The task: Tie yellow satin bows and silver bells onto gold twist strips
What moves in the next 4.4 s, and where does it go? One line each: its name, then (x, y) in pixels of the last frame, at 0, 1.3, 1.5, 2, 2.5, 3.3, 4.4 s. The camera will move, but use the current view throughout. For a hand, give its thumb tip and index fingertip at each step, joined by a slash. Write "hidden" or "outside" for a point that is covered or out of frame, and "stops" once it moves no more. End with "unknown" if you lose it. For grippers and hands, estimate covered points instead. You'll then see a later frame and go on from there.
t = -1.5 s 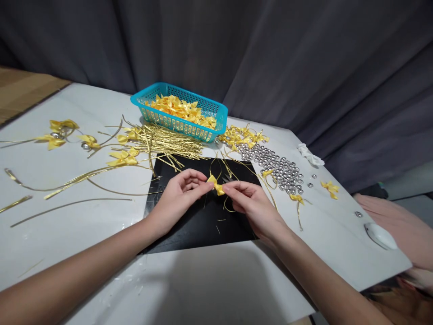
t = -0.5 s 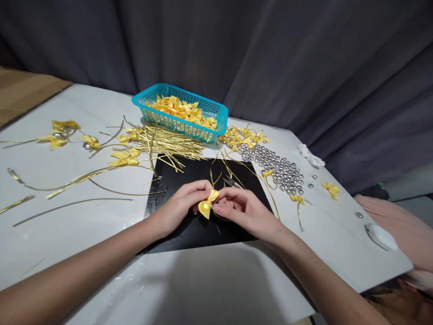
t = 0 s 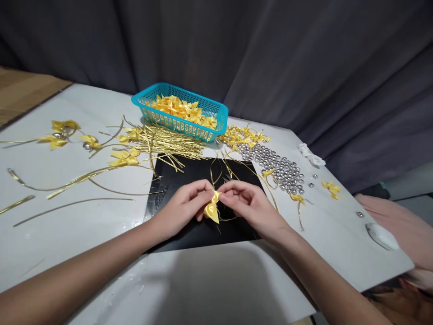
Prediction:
yellow satin bow with silver bell on gold twist strip: (213, 206) (212, 195) (211, 196) (216, 195) (217, 203) stops
left hand: (220, 190)/(213, 203) (217, 186)/(215, 184) (219, 186)/(214, 184) (220, 194)/(217, 183) (218, 198)/(223, 191) (225, 196)/(223, 192) (221, 206)/(221, 191)
right hand: (217, 195)/(218, 197) (215, 199)/(219, 192) (210, 203)/(215, 194) (218, 193)/(222, 200) (221, 210)/(234, 224) (221, 202)/(243, 213) (238, 198)/(261, 214)

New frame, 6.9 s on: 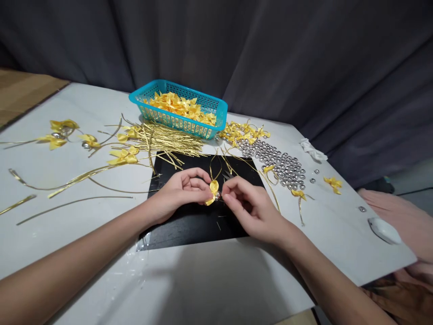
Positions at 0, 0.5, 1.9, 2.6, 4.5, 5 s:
yellow satin bow with silver bell on gold twist strip: (214, 191) (215, 191) (226, 172) (401, 84) stops
right hand: (223, 197)/(223, 199) (217, 202)/(233, 213) (227, 173)/(236, 177) (338, 100)/(310, 117) (382, 83)/(325, 103) (402, 67)/(326, 89)

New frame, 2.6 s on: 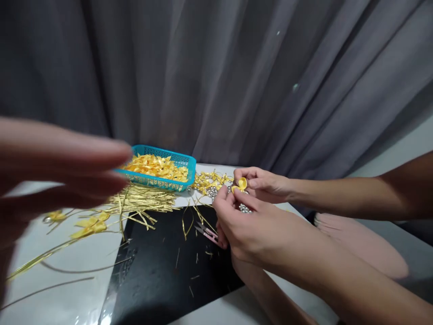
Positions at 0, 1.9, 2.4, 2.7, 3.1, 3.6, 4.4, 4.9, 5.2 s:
right hand: (237, 185)/(233, 188) (251, 179)/(236, 183) (255, 173)/(234, 176) (253, 182)/(246, 181) (253, 188)/(247, 181) (257, 184)/(256, 181) (249, 222)/(275, 200) (249, 217)/(256, 220) (255, 225)/(241, 232)

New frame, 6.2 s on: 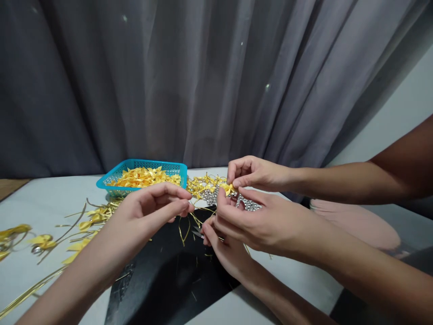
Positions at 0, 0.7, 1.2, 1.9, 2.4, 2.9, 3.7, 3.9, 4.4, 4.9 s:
right hand: (250, 180)/(234, 220) (238, 184)/(238, 201) unknown

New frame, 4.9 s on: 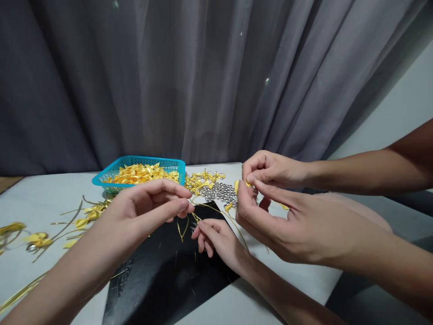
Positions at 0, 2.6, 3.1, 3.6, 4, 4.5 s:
left hand: (192, 198)/(190, 198) (201, 215)/(205, 224) (206, 209)/(207, 207) (210, 214)/(211, 212) stops
right hand: (270, 215)/(237, 210) (231, 207)/(230, 225) (231, 231)/(228, 217) (225, 236)/(225, 218) (232, 235)/(241, 220) (253, 251)/(248, 264)

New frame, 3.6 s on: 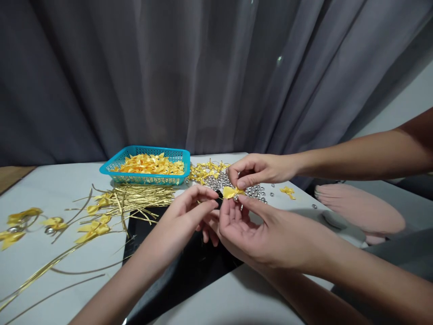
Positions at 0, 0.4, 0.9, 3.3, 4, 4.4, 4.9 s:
yellow satin bow with silver bell on gold twist strip: (233, 192) (233, 192) (233, 192) (233, 192) (231, 205) (216, 214) (208, 229)
left hand: (219, 200)/(220, 198) (220, 199)/(220, 198) (221, 201)/(220, 201) (231, 188)/(232, 198) (232, 197)/(225, 209) (226, 207)/(223, 211) (218, 220)/(216, 226)
right hand: (233, 223)/(234, 204) (241, 221)/(254, 205) (265, 237)/(258, 250) (228, 213)/(207, 226) (223, 225)/(214, 224) (212, 218)/(203, 208) (213, 195)/(213, 200)

